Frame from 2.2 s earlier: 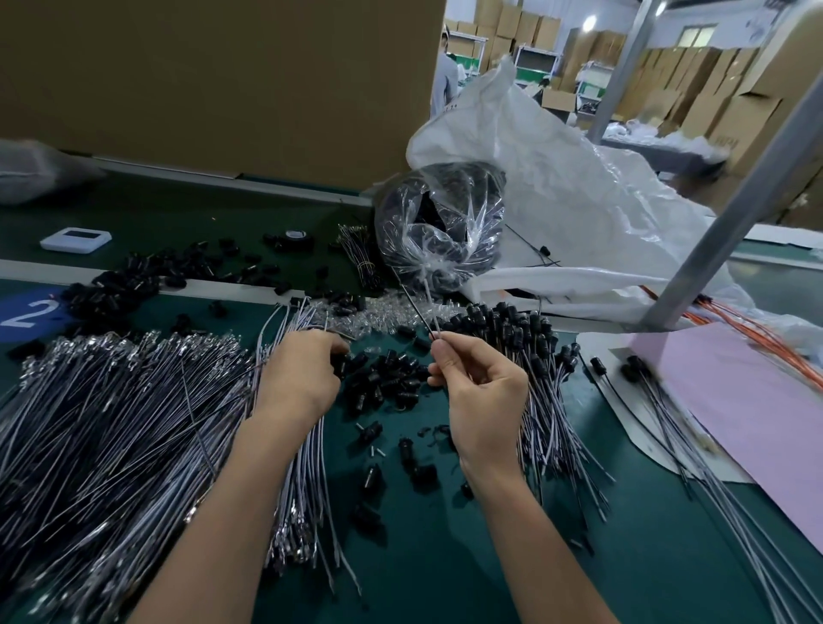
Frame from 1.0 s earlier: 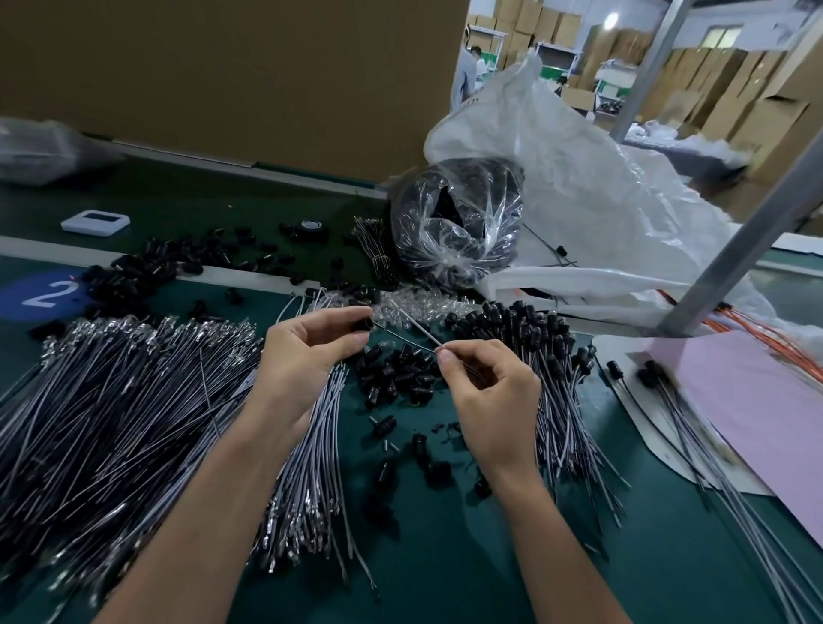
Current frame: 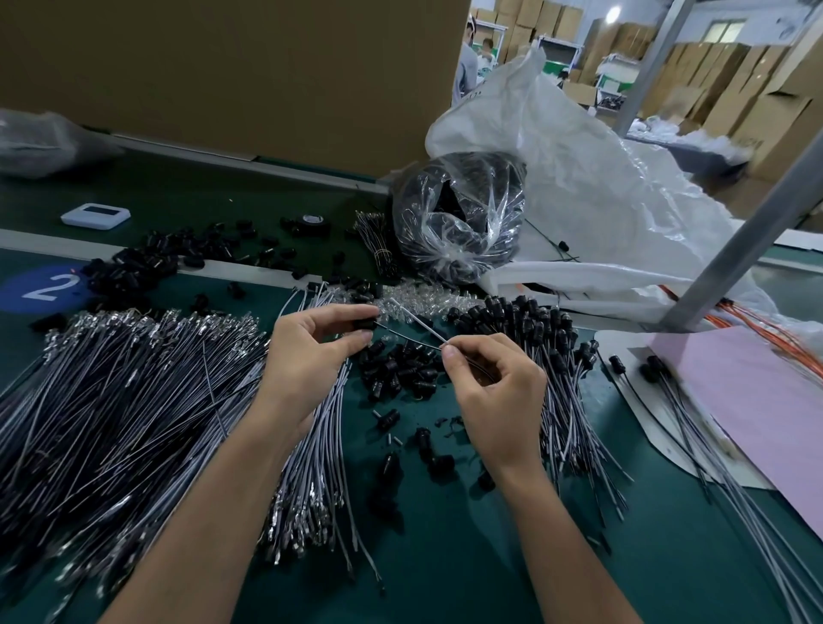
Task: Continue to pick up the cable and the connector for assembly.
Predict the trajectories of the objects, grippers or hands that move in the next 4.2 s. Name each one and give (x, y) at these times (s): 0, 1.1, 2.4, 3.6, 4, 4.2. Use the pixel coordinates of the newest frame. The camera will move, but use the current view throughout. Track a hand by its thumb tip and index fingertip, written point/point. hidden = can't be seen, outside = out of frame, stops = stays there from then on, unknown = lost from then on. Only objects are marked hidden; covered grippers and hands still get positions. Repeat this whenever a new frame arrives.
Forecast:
black connector socket: (365, 323) (386, 331) (359, 326) (380, 331) (391, 338) (402, 347)
left hand: (372, 337)/(379, 307) (393, 342)/(392, 318) (349, 329)/(349, 319) (372, 333)/(375, 321) (386, 337)/(387, 328) (398, 343)/(388, 323)
right hand: (448, 347)/(442, 344) (442, 348)/(437, 344) (436, 359)/(435, 347) (445, 351)/(445, 341) (438, 354)/(437, 345) (433, 357)/(433, 347)

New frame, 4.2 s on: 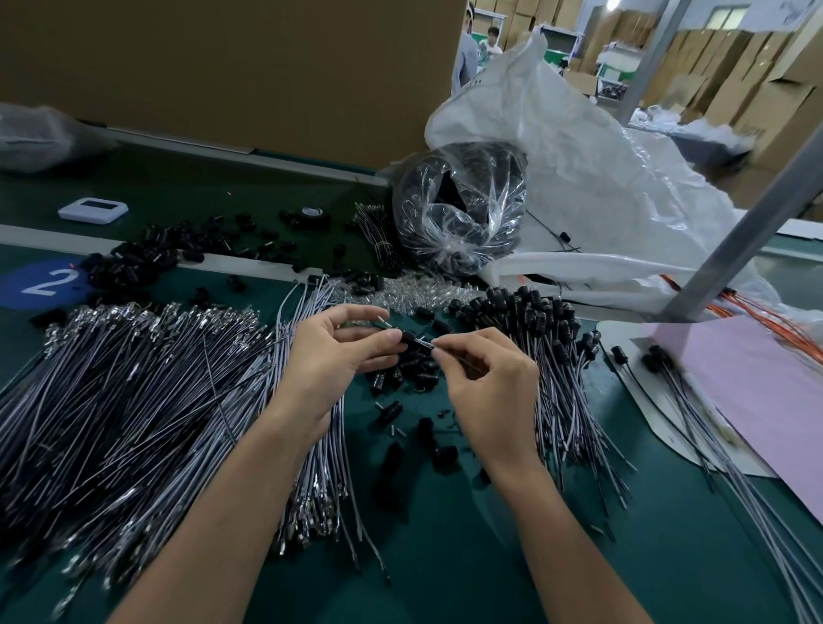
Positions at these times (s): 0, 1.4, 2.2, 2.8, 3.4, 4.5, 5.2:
grey and black wire pair: (433, 347) (482, 381) (437, 387) (431, 389) stops
black connector socket: (404, 338) (491, 315) (419, 340) (415, 339) (416, 335) (411, 345) (425, 326)
left hand: (400, 335)/(390, 314) (368, 286)/(386, 306) (423, 322)/(427, 311) (419, 317)/(415, 310) (412, 318)/(413, 309) (422, 320)/(418, 311) (435, 334)/(431, 310)
right hand: (435, 348)/(435, 338) (497, 316)/(475, 311) (413, 354)/(405, 356) (412, 355)/(415, 350) (423, 349)/(425, 359) (402, 360)/(399, 362) (417, 349)/(408, 347)

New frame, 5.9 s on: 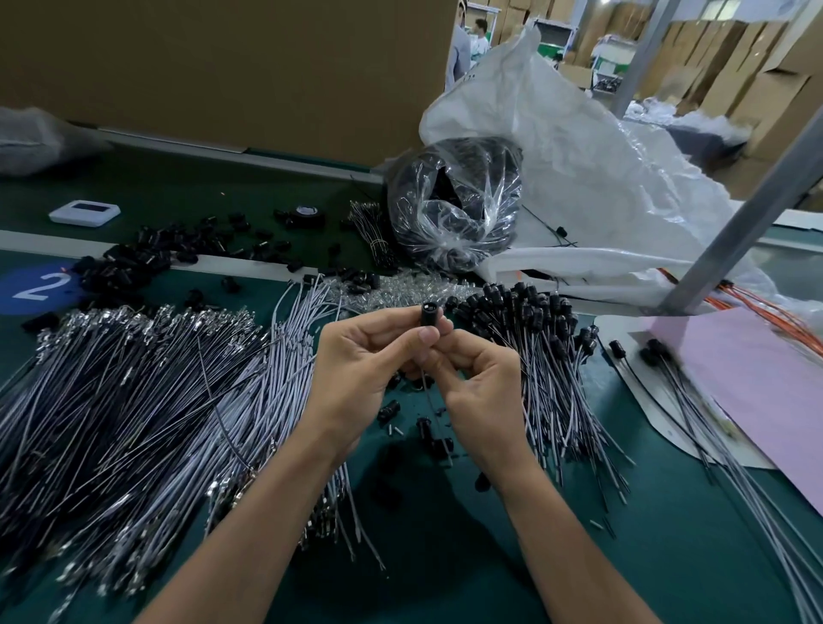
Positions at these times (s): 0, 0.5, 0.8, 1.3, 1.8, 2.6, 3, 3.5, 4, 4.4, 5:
grey and black wire pair: (428, 390) (415, 395) (414, 402) (344, 390) (354, 401) (372, 394) hidden hidden hidden hidden (693, 385)
black connector socket: (430, 315) (418, 304) (413, 308) (340, 294) (371, 317) (423, 335) (433, 347) (441, 358) (440, 361) (439, 364) (637, 283)
left hand: (436, 329)/(441, 311) (426, 316)/(432, 310) (420, 316)/(432, 316) (342, 299)/(353, 297) (376, 320)/(381, 319) (427, 349)/(424, 333) (435, 358)/(437, 338) (436, 367)/(443, 345) (437, 371)/(443, 348) (439, 375)/(444, 350) (286, 263)/(338, 277)
right hand: (414, 346)/(408, 336) (399, 354)/(395, 343) (399, 356)/(393, 362) (333, 425)/(353, 459) (388, 326)/(379, 322) (437, 330)/(434, 325) (446, 336)/(439, 329) (449, 349)/(447, 347) (447, 365)/(444, 357) (446, 362)/(442, 355) (645, 260)/(617, 268)

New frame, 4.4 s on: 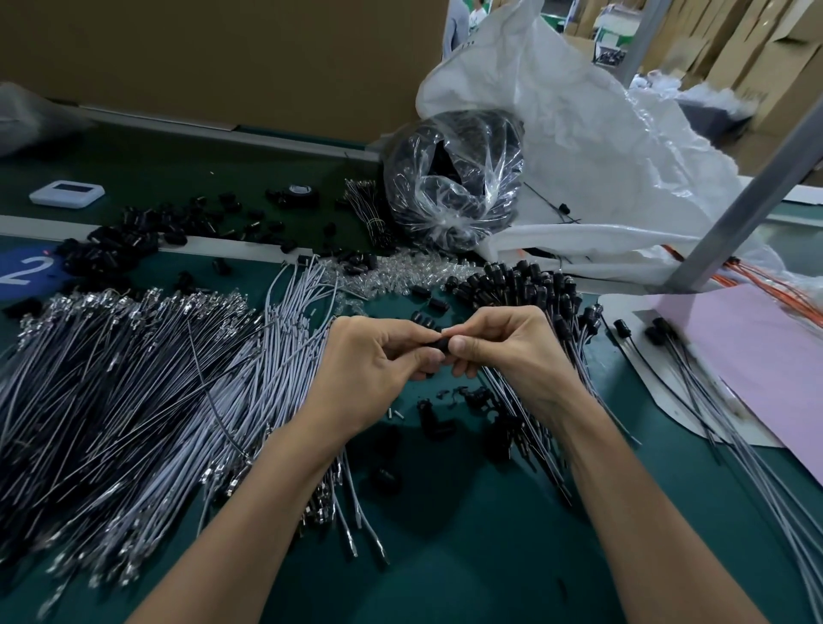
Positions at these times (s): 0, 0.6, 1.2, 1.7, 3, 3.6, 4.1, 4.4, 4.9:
black connector socket: (440, 345) (649, 256) hidden hidden hidden hidden hidden hidden hidden
grey wire with metal terminal: hidden hidden hidden (347, 361) (379, 342) (394, 326) (430, 308) (425, 308) (455, 299)
black wire with metal terminal: hidden hidden hidden hidden hidden (389, 319) (426, 313) (418, 311) (451, 302)
left hand: (439, 356)/(445, 331) (275, 240)/(332, 255) (207, 252)/(273, 259) (249, 246)/(284, 250) (268, 297)/(267, 302) (383, 297)/(387, 293) (288, 257)/(308, 233) (295, 257)/(308, 246) (358, 275)/(370, 249)
right hand: (447, 343)/(443, 336) (658, 232)/(628, 241) (300, 394)/(357, 407) (338, 359)/(353, 379) (370, 346)/(371, 357) (391, 329)/(385, 339) (424, 317)/(421, 319) (422, 319)/(418, 322) (455, 301)/(449, 302)

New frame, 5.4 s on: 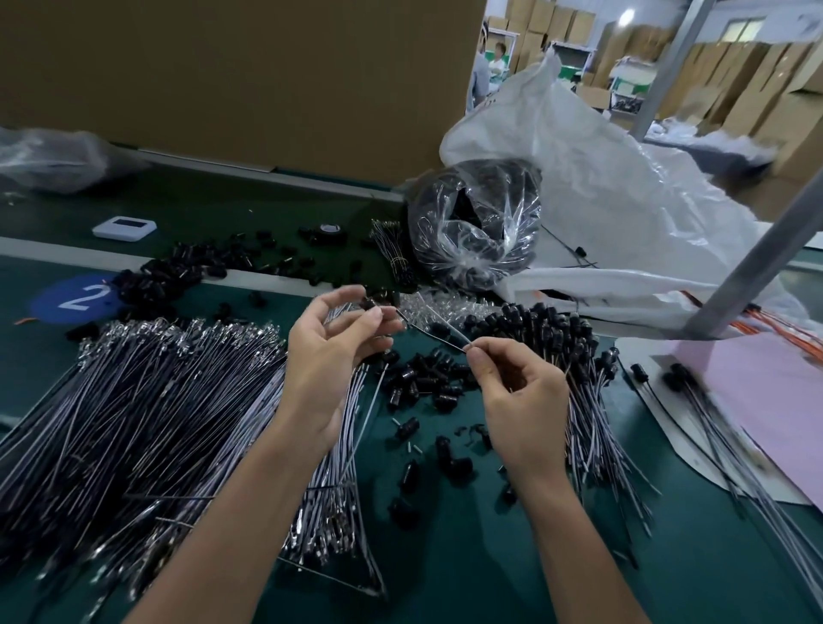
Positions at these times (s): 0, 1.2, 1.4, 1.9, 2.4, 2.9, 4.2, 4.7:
grey wire with metal terminal: (468, 344) (443, 354) (436, 359) (438, 359) (452, 355) (464, 348) (450, 357) (458, 366)
black wire with metal terminal: (463, 350) (439, 358) (433, 363) (434, 363) (449, 362) (463, 351) (449, 361) hidden
black connector socket: (370, 305) (384, 327) (392, 330) (395, 339) (433, 358) (456, 344) (426, 354) (438, 361)
left hand: (373, 312)/(365, 289) (403, 332)/(398, 316) (412, 338)/(403, 319) (420, 345)/(413, 325) (426, 350)/(434, 340) (408, 336)/(413, 334) (427, 347)/(422, 342) (427, 345)/(434, 344)
right hand: (469, 350)/(463, 347) (446, 358)/(442, 356) (438, 362)/(435, 364) (437, 360)/(432, 366) (450, 355)/(443, 364) (464, 351)/(461, 341) (454, 357)/(452, 358) (436, 369)/(442, 346)

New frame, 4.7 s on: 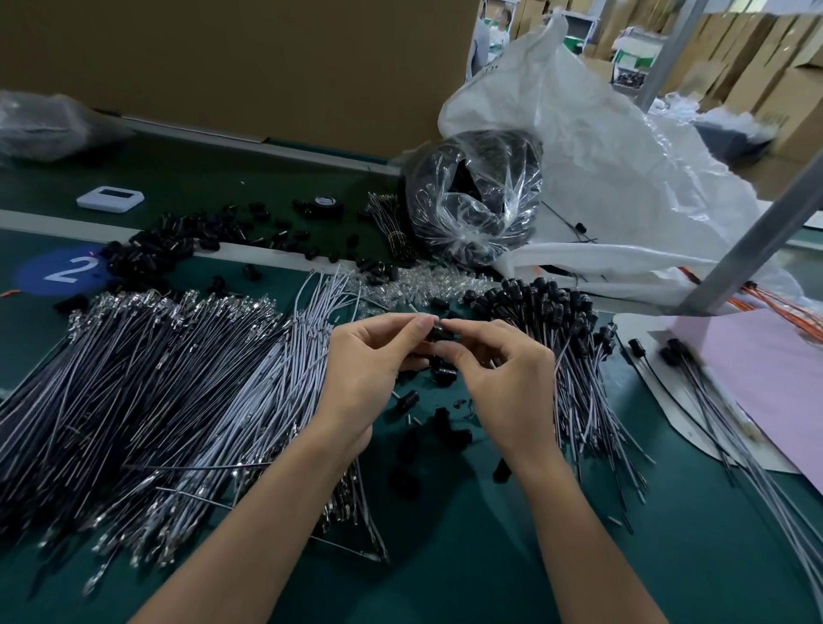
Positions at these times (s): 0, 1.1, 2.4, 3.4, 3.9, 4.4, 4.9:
grey wire with metal terminal: (459, 338) (481, 375) (450, 382) (440, 380) (439, 381) (442, 383) (446, 385)
black wire with metal terminal: hidden (485, 382) (454, 389) (445, 384) (447, 386) stops
black connector socket: (438, 333) (460, 312) (427, 329) (427, 332) (427, 331) (433, 330) (432, 315)
left hand: (428, 318)/(435, 316) (471, 327)/(466, 314) (433, 305)/(423, 293) (434, 313)/(431, 298) (436, 316)/(430, 305) (438, 317)/(430, 320) (462, 333)/(450, 295)
right hand: (436, 341)/(443, 318) (452, 330)/(466, 294) (426, 346)/(422, 341) (434, 345)/(428, 334) (417, 347)/(421, 333) (423, 343)/(424, 326) (431, 342)/(418, 336)

